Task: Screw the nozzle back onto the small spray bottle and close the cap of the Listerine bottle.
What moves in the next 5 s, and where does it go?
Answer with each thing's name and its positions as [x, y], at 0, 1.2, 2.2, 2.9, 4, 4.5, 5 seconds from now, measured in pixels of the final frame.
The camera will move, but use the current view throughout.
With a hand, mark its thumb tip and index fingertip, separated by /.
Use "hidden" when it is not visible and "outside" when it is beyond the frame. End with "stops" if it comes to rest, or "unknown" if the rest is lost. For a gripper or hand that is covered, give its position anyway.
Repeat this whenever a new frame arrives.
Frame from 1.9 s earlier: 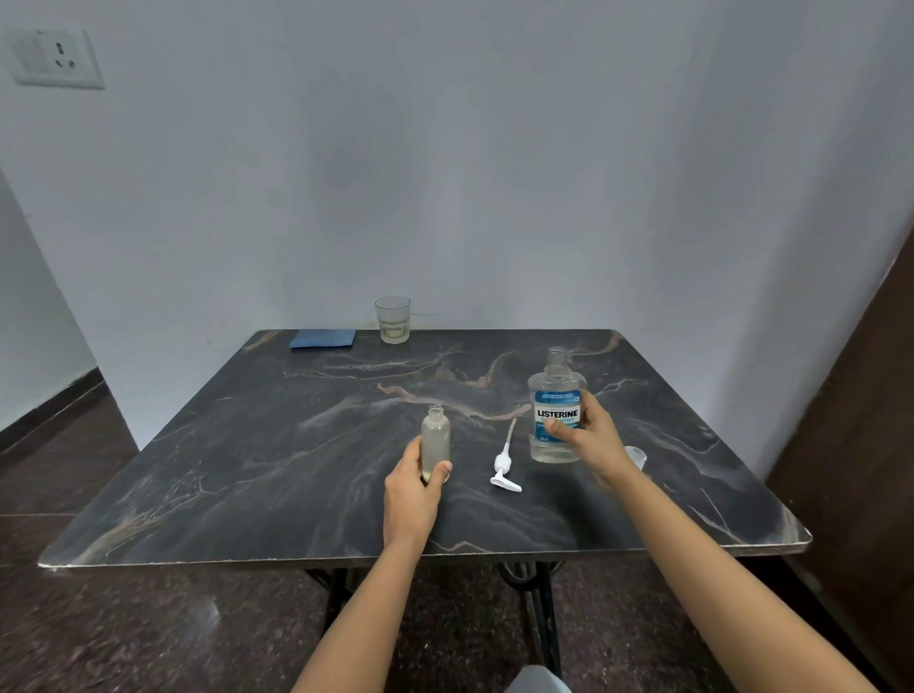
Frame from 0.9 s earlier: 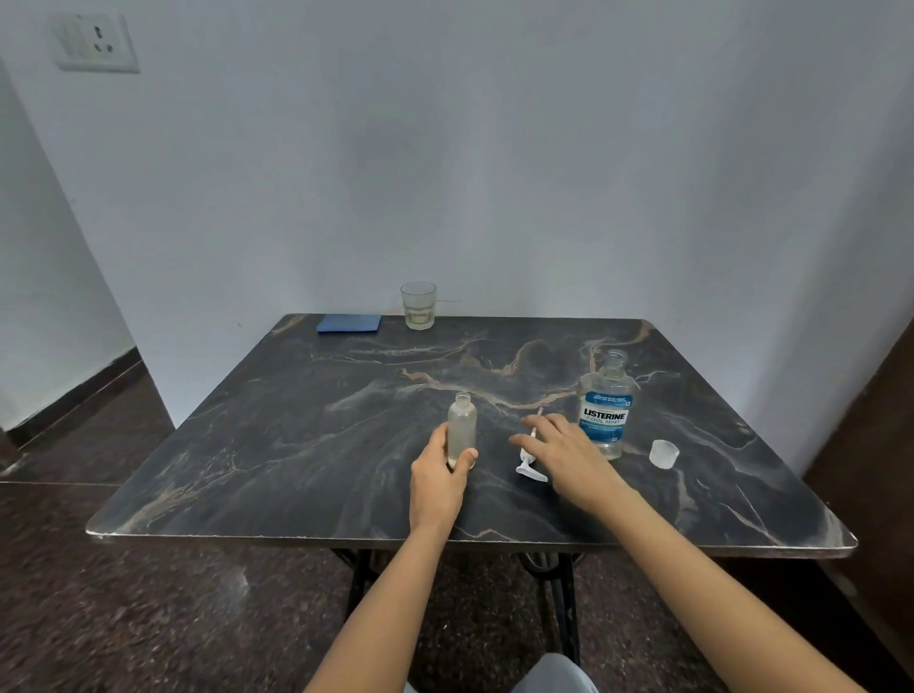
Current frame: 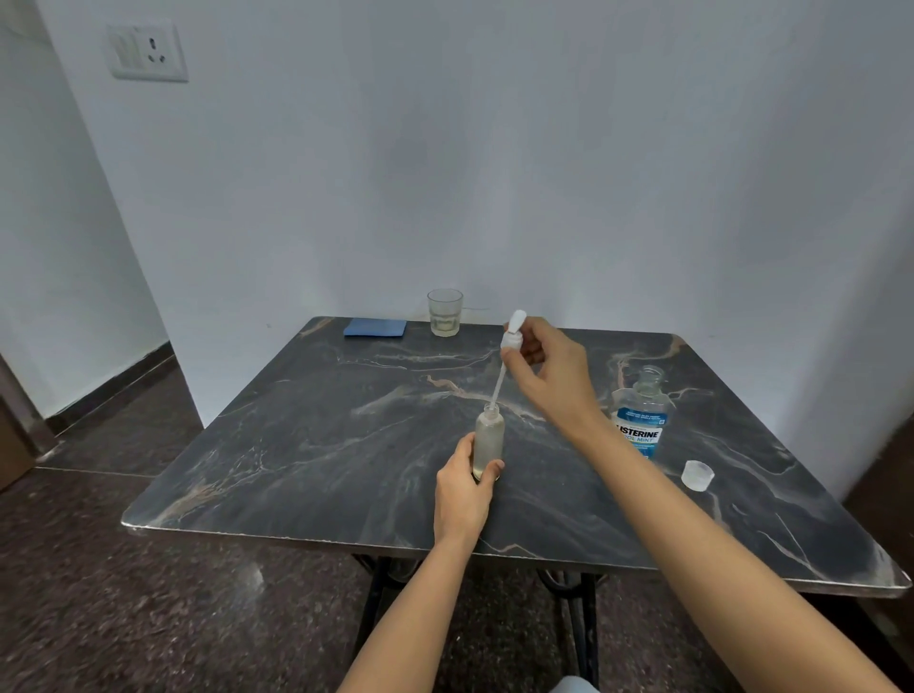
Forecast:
white pump nozzle: [513, 334] [490, 397] stops
left hand: [499, 460]/[484, 436] [498, 460]/[482, 438] [498, 460]/[482, 438] [499, 460]/[484, 438] [498, 459]/[482, 445] [496, 461]/[484, 456] [514, 468]/[477, 435]
right hand: [508, 342]/[508, 336] [499, 414]/[497, 388] [490, 409]/[477, 394] [485, 421]/[481, 399] [485, 417]/[480, 400] [484, 409]/[487, 395] [499, 416]/[512, 387]

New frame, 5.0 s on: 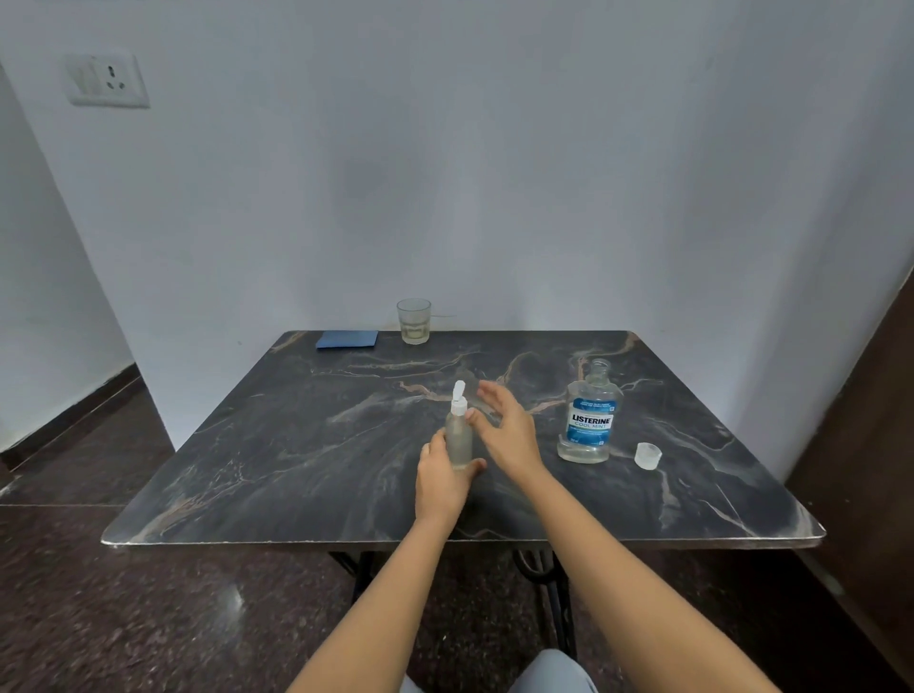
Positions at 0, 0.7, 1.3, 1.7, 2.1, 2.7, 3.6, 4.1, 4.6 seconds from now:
translucent Listerine cap: [647, 456] [648, 454] [649, 382] [619, 359] [602, 368] [600, 369] hidden hidden [599, 371]
left hand: [483, 461]/[448, 434] [595, 440]/[552, 404] [595, 405]/[575, 377] [598, 406]/[582, 387] [597, 407]/[582, 387] [595, 406]/[582, 387] [596, 407]/[577, 387] [575, 380]/[538, 342] [423, 346]/[390, 326]
right hand: [467, 413]/[478, 387] [649, 451]/[654, 433] [642, 371]/[653, 371] [604, 364]/[601, 347] [598, 381]/[579, 363] [599, 378]/[591, 362] [588, 356]/[618, 383] [573, 328]/[603, 329] [482, 373]/[489, 364]

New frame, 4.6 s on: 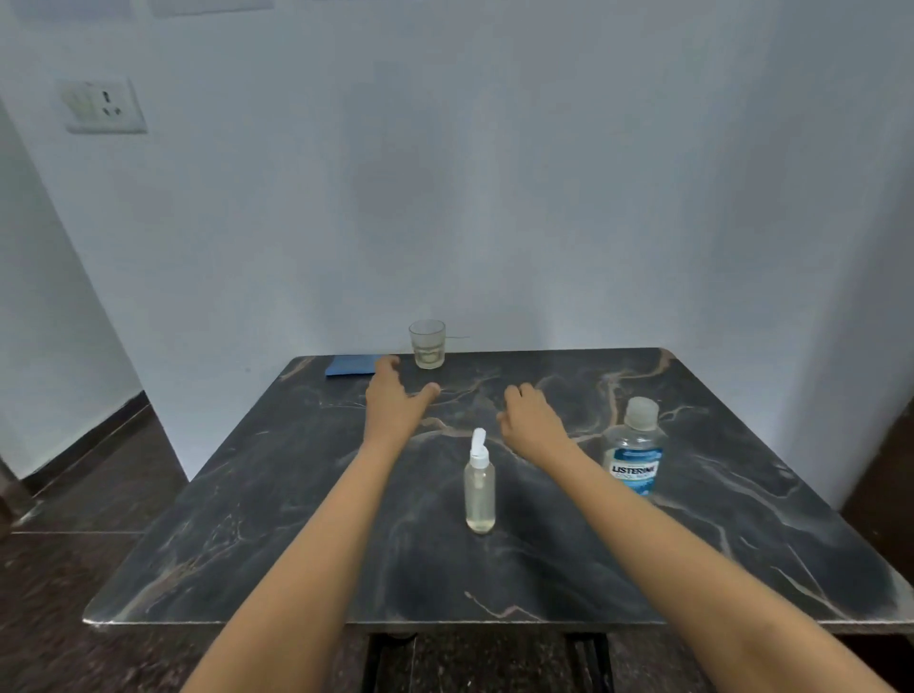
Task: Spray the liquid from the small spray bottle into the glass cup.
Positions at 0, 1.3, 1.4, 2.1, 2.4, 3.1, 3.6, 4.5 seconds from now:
small clear spray bottle: [480, 496] [480, 496] [480, 496] [480, 496] [480, 496] [469, 505] [461, 508] [444, 509]
white pump nozzle: [478, 449] [478, 449] [478, 449] [478, 449] [478, 449] [468, 453] [437, 446] [411, 473]
clear glass cup: [427, 344] [427, 340] [425, 343] [369, 383] [361, 472] [371, 507] stops
left hand: [437, 385]/[399, 362] [444, 346]/[414, 340] [442, 346]/[412, 340] [393, 392]/[359, 382] [389, 483]/[342, 455] [401, 522]/[349, 487] stops
right hand: [504, 411]/[512, 399] [466, 394]/[481, 379] [467, 393]/[481, 379] [500, 439]/[497, 429] [516, 473]/[508, 450] [460, 495]/[467, 453] [429, 485]/[435, 419] [417, 498]/[392, 465]

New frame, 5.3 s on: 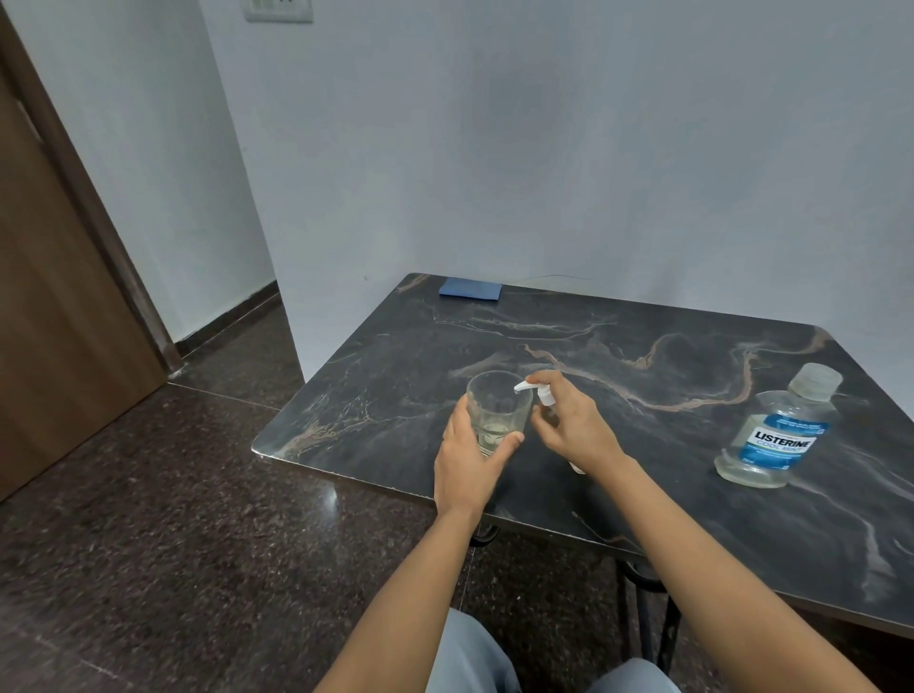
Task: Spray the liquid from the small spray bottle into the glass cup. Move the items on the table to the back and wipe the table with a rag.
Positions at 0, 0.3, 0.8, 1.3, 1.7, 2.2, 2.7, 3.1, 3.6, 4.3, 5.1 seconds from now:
small clear spray bottle: [561, 432] [559, 431] [558, 430] [557, 429] [558, 429] [574, 438] [593, 422] [631, 318] [608, 286] [597, 287] [596, 288]
white pump nozzle: [540, 391] [534, 388] [535, 387] [534, 386] [537, 390] [562, 385] [595, 370] [655, 273] [617, 251] [604, 251] [604, 252]
clear glass cup: [498, 412] [499, 411] [498, 412] [499, 412] [499, 412] [497, 411] [511, 394] [535, 310] [543, 280] stops
left hand: [520, 431]/[470, 395] [519, 432]/[469, 394] [519, 431]/[469, 395] [520, 431]/[469, 395] [520, 432]/[470, 397] [527, 432]/[469, 395] [537, 411]/[482, 378] [560, 318]/[513, 295] [563, 285]/[528, 272] [564, 288]/[529, 275] [563, 376]/[536, 363]
right hand: [537, 414]/[525, 383] [531, 415]/[521, 373] [529, 414]/[520, 375] [529, 413]/[520, 374] [532, 411]/[524, 382] [543, 416]/[560, 368] [576, 411]/[584, 375] [619, 307]/[645, 284] [596, 279]/[618, 260] [586, 292]/[617, 268] [611, 401]/[634, 379]

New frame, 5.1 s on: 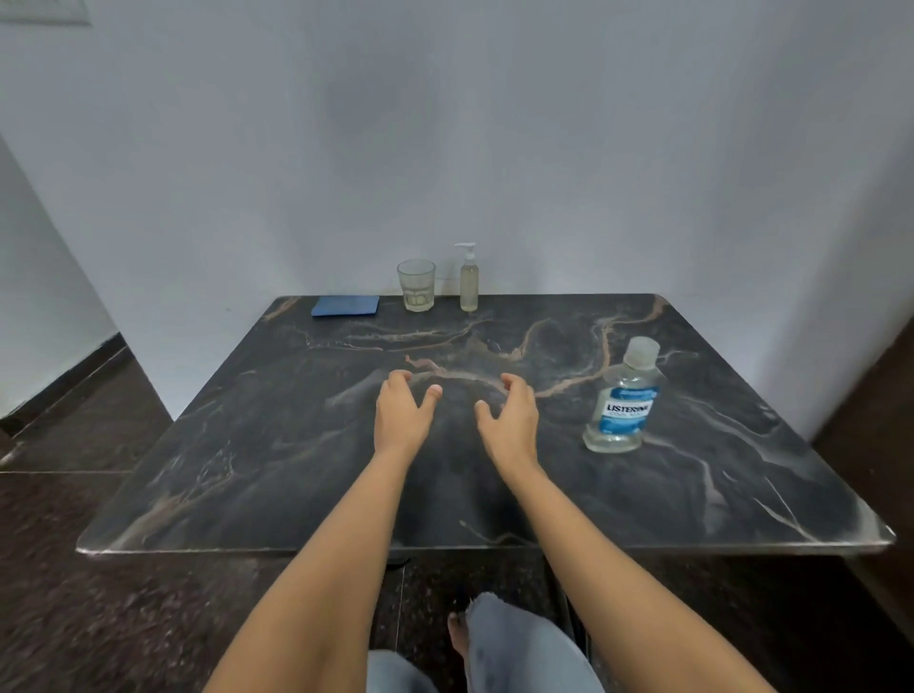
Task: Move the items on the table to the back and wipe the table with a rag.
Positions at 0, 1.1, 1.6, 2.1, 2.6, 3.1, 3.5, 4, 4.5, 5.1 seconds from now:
Listerine bottle: [624, 404] [605, 355] [552, 276] stops
translucent Listerine cap: [641, 353] [612, 312] [557, 242] stops
blue rag: [346, 304] [346, 304] [346, 304] [346, 304] [346, 304] [345, 305] [365, 307] [514, 345] [619, 451] [595, 469]
left hand: [436, 385]/[410, 376] [457, 371]/[437, 362] [439, 306]/[424, 300] [426, 312]/[413, 305] [365, 338]/[353, 334] [366, 335]/[356, 336] [362, 338]/[355, 342] [396, 362]/[387, 365] [526, 456]/[509, 449] [573, 471]/[567, 471]
right hand: [483, 402]/[502, 376] [568, 368]/[621, 343] [531, 289]/[564, 272] [531, 291]/[561, 280] [421, 309]/[414, 302] [364, 307]/[364, 306] [383, 286]/[386, 291] [536, 311]/[538, 320] [639, 449]/[642, 444] [591, 474]/[574, 440]

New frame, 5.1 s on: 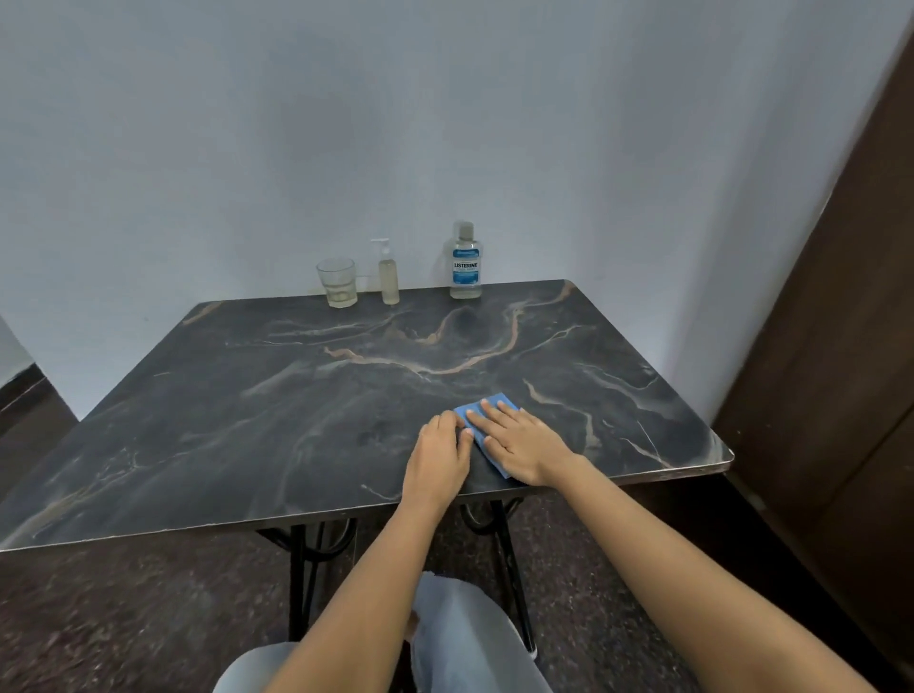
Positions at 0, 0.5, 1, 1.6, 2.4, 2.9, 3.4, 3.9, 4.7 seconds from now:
blue rag: [493, 429] [536, 381] [571, 448] [606, 395] [553, 430] [599, 364] [509, 389] [493, 457] [420, 396]
left hand: [467, 429]/[464, 431] [452, 424]/[453, 417] [455, 423]/[456, 424] [473, 415]/[468, 417] [472, 418]/[469, 420] [468, 413]/[469, 419] [464, 405]/[469, 409] [393, 406]/[395, 413] [283, 428]/[291, 435]
right hand: [487, 432]/[474, 405] [528, 380]/[521, 362] [542, 440]/[552, 421] [585, 376]/[597, 359] [536, 405]/[530, 385] [582, 348]/[587, 335] [488, 385]/[481, 364] [468, 454]/[453, 424] [397, 387]/[396, 367]

